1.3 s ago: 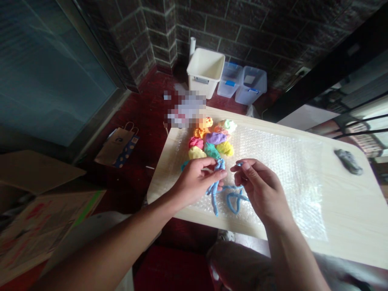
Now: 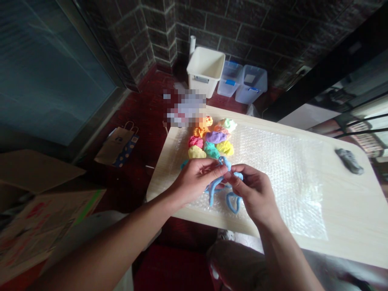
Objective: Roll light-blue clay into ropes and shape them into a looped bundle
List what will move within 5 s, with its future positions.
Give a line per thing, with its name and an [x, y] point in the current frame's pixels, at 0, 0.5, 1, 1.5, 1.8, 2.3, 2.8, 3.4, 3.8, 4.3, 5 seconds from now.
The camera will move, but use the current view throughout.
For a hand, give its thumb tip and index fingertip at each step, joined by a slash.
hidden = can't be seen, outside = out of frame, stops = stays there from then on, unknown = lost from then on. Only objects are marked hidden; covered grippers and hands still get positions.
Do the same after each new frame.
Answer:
light-blue clay rope bundle: [219, 175] [220, 173] [221, 175] [221, 176] [222, 176] [222, 176] [215, 185] [216, 182] [220, 174] [211, 197] [208, 181]
left hand: [232, 168]/[227, 173] [235, 178]/[231, 180] [225, 178]/[225, 185] [223, 181]/[220, 188] [221, 181]/[217, 190] [219, 182]/[218, 189] [230, 174]/[228, 182] [227, 172]/[226, 182] [229, 174]/[230, 179] [232, 174]/[226, 185] [223, 159]/[219, 168]
right hand: [225, 175]/[227, 172] [227, 175]/[229, 164] [233, 168]/[231, 168] [227, 178]/[223, 170] [223, 181]/[221, 175] [221, 180]/[219, 175] [228, 183]/[222, 174] [227, 180]/[226, 171] [229, 179]/[227, 169] [227, 184]/[226, 173] [240, 165]/[237, 159]

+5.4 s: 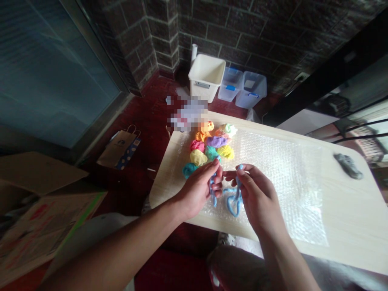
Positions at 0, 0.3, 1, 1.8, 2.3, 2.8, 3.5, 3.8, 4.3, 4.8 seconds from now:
light-blue clay rope bundle: [213, 183] [215, 183] [218, 177] [218, 183] [205, 170] [216, 166] [214, 161] [213, 161] [211, 164] [210, 163]
left hand: [222, 157]/[218, 174] [222, 161]/[222, 174] [234, 177]/[232, 177] [227, 167]/[229, 172] [207, 155]/[209, 160] [229, 167]/[220, 162] [224, 164]/[217, 158] [227, 166]/[219, 157] [234, 177]/[218, 152] [234, 176]/[218, 156]
right hand: [238, 169]/[236, 171] [227, 178]/[227, 176] [234, 172]/[230, 168] [259, 166]/[255, 173] [225, 183]/[228, 169] [229, 184]/[231, 175] [245, 179]/[241, 177] [241, 182]/[238, 177] [235, 185]/[234, 183] [231, 189]/[229, 185]

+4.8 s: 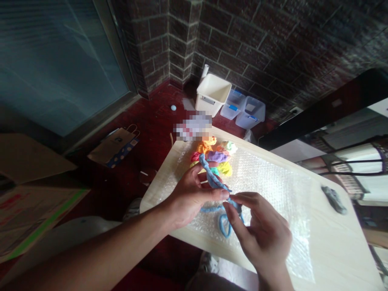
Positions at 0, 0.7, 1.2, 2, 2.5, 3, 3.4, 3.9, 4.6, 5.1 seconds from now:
light-blue clay rope bundle: [212, 178] [212, 178] [211, 178] [211, 186] [207, 185] [205, 179] [205, 178] [207, 176] [208, 184] [217, 218]
left hand: [235, 196]/[220, 173] [234, 195]/[220, 170] [228, 195]/[220, 169] [223, 203]/[228, 184] [227, 196]/[220, 177] [222, 187]/[215, 169] [223, 186]/[215, 163] [225, 183]/[228, 178] [225, 180]/[228, 187] [226, 215]/[233, 217]
right hand: [228, 207]/[228, 203] [232, 205]/[228, 201] [233, 205]/[236, 195] [229, 210]/[220, 206] [230, 205]/[232, 206] [211, 208]/[216, 213] [211, 200]/[210, 215] [212, 199]/[209, 214] [217, 206]/[220, 219] [224, 207]/[221, 202]

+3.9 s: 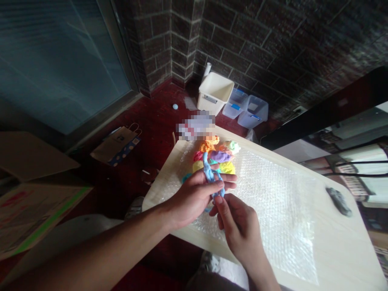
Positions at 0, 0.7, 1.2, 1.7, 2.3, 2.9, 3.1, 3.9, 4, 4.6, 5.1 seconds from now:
light-blue clay rope bundle: [210, 176] [211, 184] [220, 219] [204, 183] [190, 160] [195, 166] [201, 164] [205, 180] [206, 178] [207, 177] [203, 172]
light-blue clay rope with a loop: [232, 224] [232, 224] [232, 224] [232, 224] [230, 225] [260, 225] [259, 230] [233, 217] [232, 215] [233, 219] [229, 213]
left hand: [229, 183]/[232, 179] [229, 180]/[232, 187] [229, 216]/[236, 218] [223, 178]/[221, 186] [207, 156]/[204, 161] [216, 165]/[210, 167] [223, 174]/[213, 175] [229, 188]/[228, 188] [232, 197]/[228, 190] [235, 206]/[229, 188] [233, 192]/[226, 183]
right hand: [215, 199]/[212, 214] [220, 207]/[223, 220] [228, 208]/[224, 202] [241, 187]/[236, 186] [215, 202]/[216, 203] [272, 185]/[267, 189] [274, 187]/[267, 193] [228, 216]/[228, 209] [227, 215]/[227, 210] [225, 217]/[225, 207] [221, 207]/[220, 205]

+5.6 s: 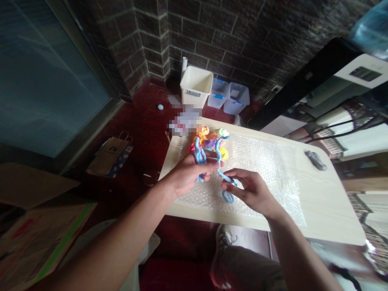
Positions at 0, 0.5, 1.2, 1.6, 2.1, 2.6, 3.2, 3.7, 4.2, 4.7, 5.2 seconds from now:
light-blue clay rope bundle: [201, 158] [203, 160] [219, 166] [222, 166] [223, 171] [220, 172] stops
light-blue clay rope with a loop: [224, 176] [225, 178] [235, 187] [234, 188] [234, 191] [233, 191] [231, 191] [230, 190] [230, 191] [230, 194] [230, 194]
left hand: [225, 166]/[221, 160] [229, 169]/[225, 165] [232, 173]/[225, 177] [231, 173]/[228, 174] [230, 179]/[227, 183] [229, 180]/[224, 186] [227, 183]/[220, 187] [226, 178]/[222, 186] [228, 178]/[224, 185] [224, 183]/[222, 192] [225, 181]/[224, 189]
right hand: [221, 186]/[220, 181] [230, 174]/[229, 159] [241, 166]/[235, 160] [237, 166]/[236, 166] [236, 169]/[234, 168] [232, 173]/[233, 173] [232, 177]/[232, 176] [229, 178]/[229, 175] [229, 181]/[227, 175] [228, 182]/[223, 180] [228, 179]/[225, 178]

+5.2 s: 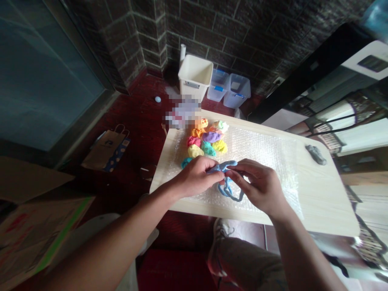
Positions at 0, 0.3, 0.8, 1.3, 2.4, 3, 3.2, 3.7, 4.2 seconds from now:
light-blue clay rope bundle: [219, 168] [214, 179] [213, 185] [213, 183] [214, 182] [217, 174] [216, 173] stops
left hand: [224, 175]/[223, 184] [226, 172]/[225, 185] [230, 184]/[225, 189] [230, 184]/[227, 188] [232, 182]/[227, 183] [228, 180]/[225, 183] [228, 178]/[225, 182] [229, 181]/[224, 182] [231, 177]/[226, 176]
right hand: [228, 173]/[224, 172] [227, 176]/[225, 177] [228, 183]/[226, 178] [230, 179]/[228, 173] [229, 178]/[229, 177] [227, 182]/[228, 178] [228, 181]/[228, 178] stops

